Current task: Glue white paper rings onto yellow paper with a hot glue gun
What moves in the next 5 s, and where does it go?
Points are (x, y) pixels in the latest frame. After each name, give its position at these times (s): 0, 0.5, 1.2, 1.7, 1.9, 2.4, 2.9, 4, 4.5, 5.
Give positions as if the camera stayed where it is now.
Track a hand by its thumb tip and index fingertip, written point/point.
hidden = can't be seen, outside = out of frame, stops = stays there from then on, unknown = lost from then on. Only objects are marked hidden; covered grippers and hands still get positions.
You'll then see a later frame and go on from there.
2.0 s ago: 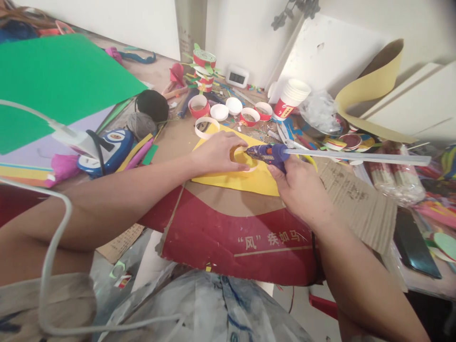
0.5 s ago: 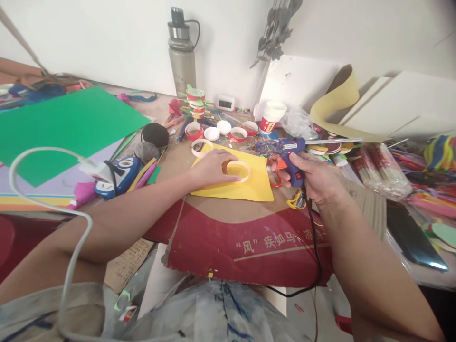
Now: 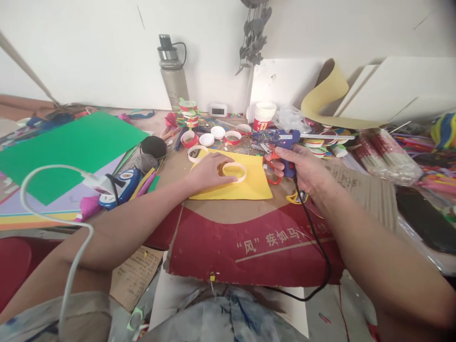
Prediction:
blue hot glue gun: (283, 141) (283, 141) (287, 139) (286, 139) (287, 139) (288, 138) (286, 139) (283, 141) (278, 143) (267, 154)
left hand: (238, 179)/(234, 165) (237, 186)/(235, 165) (226, 188)/(230, 158) (233, 184)/(226, 149) (234, 180)/(222, 151) (223, 185)/(231, 150) (228, 185)/(224, 149) (232, 188)/(226, 146) (228, 179)/(226, 159) (232, 182)/(230, 159)
right hand: (270, 149)/(273, 153) (270, 147)/(274, 153) (272, 144)/(276, 151) (270, 146)/(275, 152) (270, 146)/(274, 153) (272, 145)/(278, 155) (269, 147)/(277, 154) (266, 149)/(271, 158) (261, 155)/(263, 163) (253, 167)/(262, 169)

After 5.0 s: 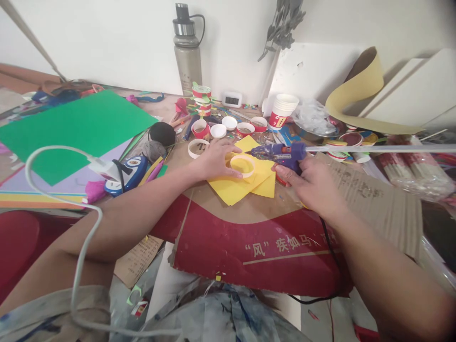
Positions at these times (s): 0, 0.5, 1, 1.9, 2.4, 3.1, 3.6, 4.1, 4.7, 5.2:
blue hot glue gun: (287, 153) (275, 160) (272, 159) (274, 160) (269, 161) (265, 158) (273, 159) (275, 158) (272, 158) (267, 157)
right hand: (270, 165)/(278, 168) (263, 170)/(271, 172) (264, 167)/(268, 164) (269, 169)/(273, 163) (266, 171)/(271, 162) (261, 167)/(267, 161) (269, 169)/(273, 163) (269, 168)/(275, 164) (268, 169)/(272, 160) (263, 168)/(270, 162)

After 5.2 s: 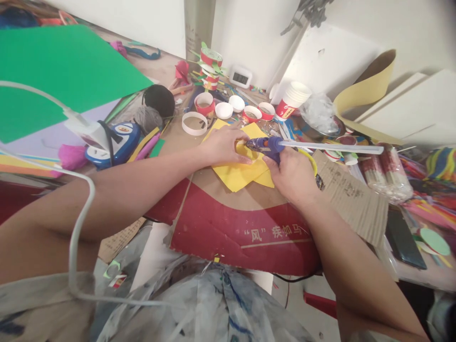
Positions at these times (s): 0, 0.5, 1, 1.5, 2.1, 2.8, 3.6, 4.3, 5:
right hand: (265, 157)/(272, 153) (267, 158)/(272, 152) (274, 158)/(280, 158) (270, 158)/(275, 155) (258, 156)/(266, 153) (263, 157)/(269, 153) (270, 160)/(277, 152) (273, 160)/(279, 152) (273, 160)/(279, 158)

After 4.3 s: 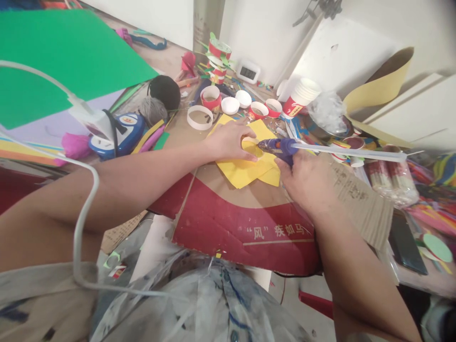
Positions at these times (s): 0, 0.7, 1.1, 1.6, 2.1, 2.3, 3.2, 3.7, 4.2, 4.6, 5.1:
blue hot glue gun: (284, 148) (285, 148) (291, 146) (298, 144) (303, 140) (303, 140) (309, 140) (309, 140) (307, 140) (287, 146) (279, 145)
left hand: (256, 160)/(255, 142) (257, 160)/(255, 142) (255, 159)/(254, 143) (252, 160)/(251, 140) (240, 160)/(247, 130) (239, 157)/(245, 131) (238, 159)/(242, 135) (245, 158)/(250, 129) (248, 160)/(257, 127) stops
right hand: (278, 158)/(285, 150) (279, 158)/(285, 157) (284, 157)/(287, 155) (288, 154)/(287, 149) (293, 153)/(291, 147) (293, 152)/(292, 146) (297, 152)/(298, 138) (295, 151)/(296, 139) (294, 152)/(294, 139) (278, 156)/(281, 151) (273, 155)/(276, 153)

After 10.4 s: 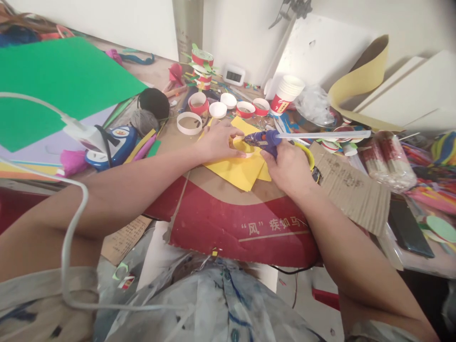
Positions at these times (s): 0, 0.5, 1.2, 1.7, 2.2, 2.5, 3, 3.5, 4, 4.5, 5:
blue hot glue gun: (267, 141) (264, 140) (272, 139) (271, 143) (265, 141) (262, 140) (269, 141) (282, 139) (283, 138) (265, 140) (257, 142)
left hand: (247, 157)/(242, 142) (247, 157)/(241, 143) (246, 157)/(242, 137) (247, 158)/(243, 138) (248, 155)/(242, 140) (248, 155)/(242, 140) (249, 155)/(242, 140) (243, 159)/(240, 131) (242, 158)/(238, 138) (244, 157)/(240, 141) (242, 159)/(240, 141)
right hand: (264, 152)/(268, 145) (258, 150)/(264, 145) (267, 150)/(271, 142) (267, 153)/(271, 147) (263, 152)/(268, 148) (262, 152)/(268, 147) (268, 152)/(270, 144) (275, 149)/(275, 142) (277, 149)/(276, 140) (263, 151)/(265, 148) (255, 152)/(258, 148)

